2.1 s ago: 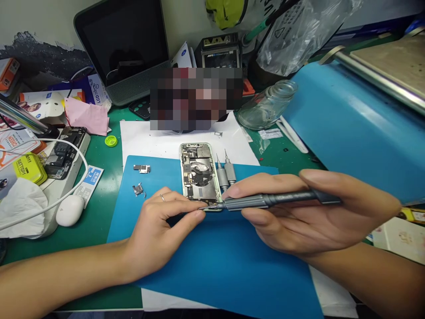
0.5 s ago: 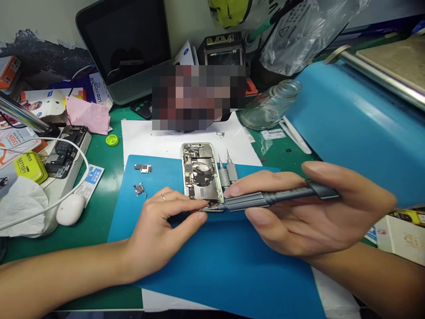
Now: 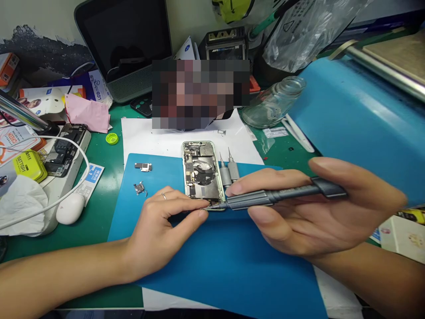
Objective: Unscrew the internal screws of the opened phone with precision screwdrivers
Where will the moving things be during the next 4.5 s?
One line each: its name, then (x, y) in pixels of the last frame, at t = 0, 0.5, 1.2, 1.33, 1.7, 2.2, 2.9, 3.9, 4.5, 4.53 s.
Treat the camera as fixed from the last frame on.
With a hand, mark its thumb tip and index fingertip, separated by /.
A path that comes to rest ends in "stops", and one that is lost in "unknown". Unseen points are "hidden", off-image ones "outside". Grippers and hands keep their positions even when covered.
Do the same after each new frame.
dark grey precision screwdriver: (274, 196) (273, 195) (283, 191) (281, 190) (280, 189) (258, 187) (236, 185) (225, 188) (225, 191) (224, 192)
left hand: (208, 212)/(215, 206) (209, 213)/(216, 209) (210, 212)/(213, 202) (208, 212)/(213, 203) (206, 211)/(213, 205) (190, 208)/(195, 199) (225, 272)/(206, 211) (232, 281)/(202, 208) (233, 277)/(204, 207) (233, 277)/(204, 206)
right hand: (236, 204)/(325, 161) (231, 203)/(311, 158) (238, 203)/(336, 158) (238, 200)/(334, 153) (236, 200)/(329, 158) unknown

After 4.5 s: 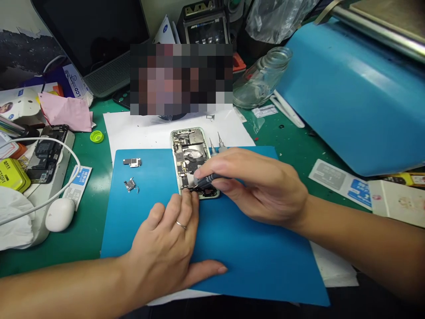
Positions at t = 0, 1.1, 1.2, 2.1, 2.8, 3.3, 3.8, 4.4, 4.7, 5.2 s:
dark grey precision screwdriver: (211, 180) (197, 184) (197, 182) (199, 188) (216, 193) (213, 191) (220, 181) (222, 179) (227, 177) (229, 178)
left hand: (230, 264)/(197, 197) (225, 258)/(197, 199) (225, 255)/(198, 199) (220, 247)/(196, 199) (221, 279)/(225, 266) (202, 235)/(199, 247) (180, 205)/(184, 203) (187, 206)/(191, 198) (196, 207)/(192, 198) (193, 201)/(192, 200)
right hand: (213, 184)/(201, 168) (213, 189)/(190, 178) (212, 185)/(190, 172) (212, 190)/(195, 182) (210, 204)/(212, 170) (203, 202)/(193, 185) (208, 195)/(218, 164) (211, 191)/(227, 158) (214, 187)/(234, 152) (214, 190)/(236, 159)

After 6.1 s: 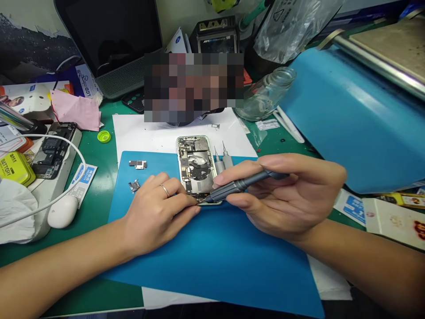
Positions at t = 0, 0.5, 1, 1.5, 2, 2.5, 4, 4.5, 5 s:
dark grey precision screwdriver: (240, 185) (238, 184) (233, 180) (233, 163) (213, 172) (206, 181) (202, 182) (221, 173) (233, 181)
left hand: (199, 207)/(197, 206) (196, 203)/(194, 203) (198, 204)/(196, 193) (196, 218)/(197, 212) (197, 226)/(195, 198) (200, 227)/(193, 197) (202, 227)/(195, 199) (192, 201)/(189, 193) (190, 198)/(193, 195)
right hand: (221, 199)/(269, 162) (223, 195)/(261, 155) (219, 191)/(257, 151) (228, 166)/(251, 128) (203, 180)/(223, 154) (200, 186)/(215, 163) (203, 189)/(203, 166) (216, 186)/(246, 153) (222, 195)/(268, 154)

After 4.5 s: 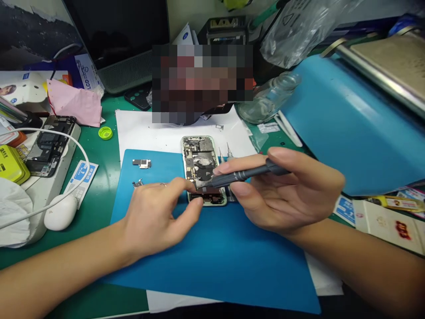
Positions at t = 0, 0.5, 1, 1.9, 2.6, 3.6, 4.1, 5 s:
dark grey precision screwdriver: (240, 175) (256, 183) (254, 181) (246, 176) (224, 174) (219, 178) (217, 179) (214, 184)
left hand: (200, 202)/(196, 194) (198, 199)/(200, 196) (198, 198)/(199, 197) (205, 202)/(201, 191) (213, 231)/(203, 203) (214, 230)/(205, 205) (213, 231)/(205, 205) (211, 228)/(199, 207)
right hand: (229, 188)/(281, 155) (235, 197)/(312, 157) (238, 193)/(307, 152) (231, 186)/(287, 146) (213, 185)/(238, 152) (211, 186)/(232, 158) (210, 188)/(228, 161) (207, 193)/(212, 169)

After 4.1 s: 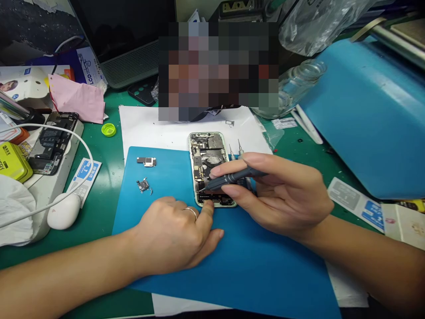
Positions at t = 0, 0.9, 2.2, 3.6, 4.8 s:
dark grey precision screwdriver: (230, 178) (227, 184) (219, 188) (218, 191) (222, 189)
left hand: (222, 233)/(212, 205) (220, 230)/(206, 207) (219, 230)/(207, 209) (219, 229)/(206, 206) (216, 227)/(205, 201)
right hand: (220, 188)/(246, 157) (217, 194)/(228, 167) (224, 195)/(217, 182) (222, 197)/(215, 196) (224, 197)/(221, 197)

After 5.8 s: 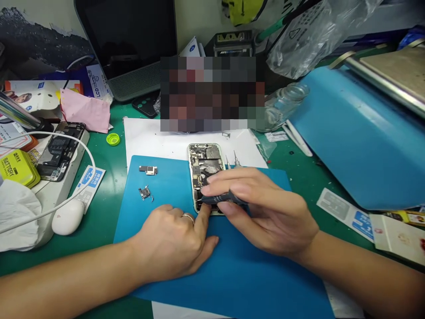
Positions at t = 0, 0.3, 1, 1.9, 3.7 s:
dark grey precision screwdriver: (222, 198) (221, 198) (228, 195) (254, 171) (252, 180)
left hand: (214, 237)/(202, 212) (214, 237)/(204, 211) (217, 240)/(209, 206) (209, 207)/(211, 206) (217, 242)/(205, 204)
right hand: (218, 199)/(214, 189) (217, 203)/(216, 194) (227, 201)/(247, 179) (254, 172)/(284, 141) (234, 192)/(288, 153)

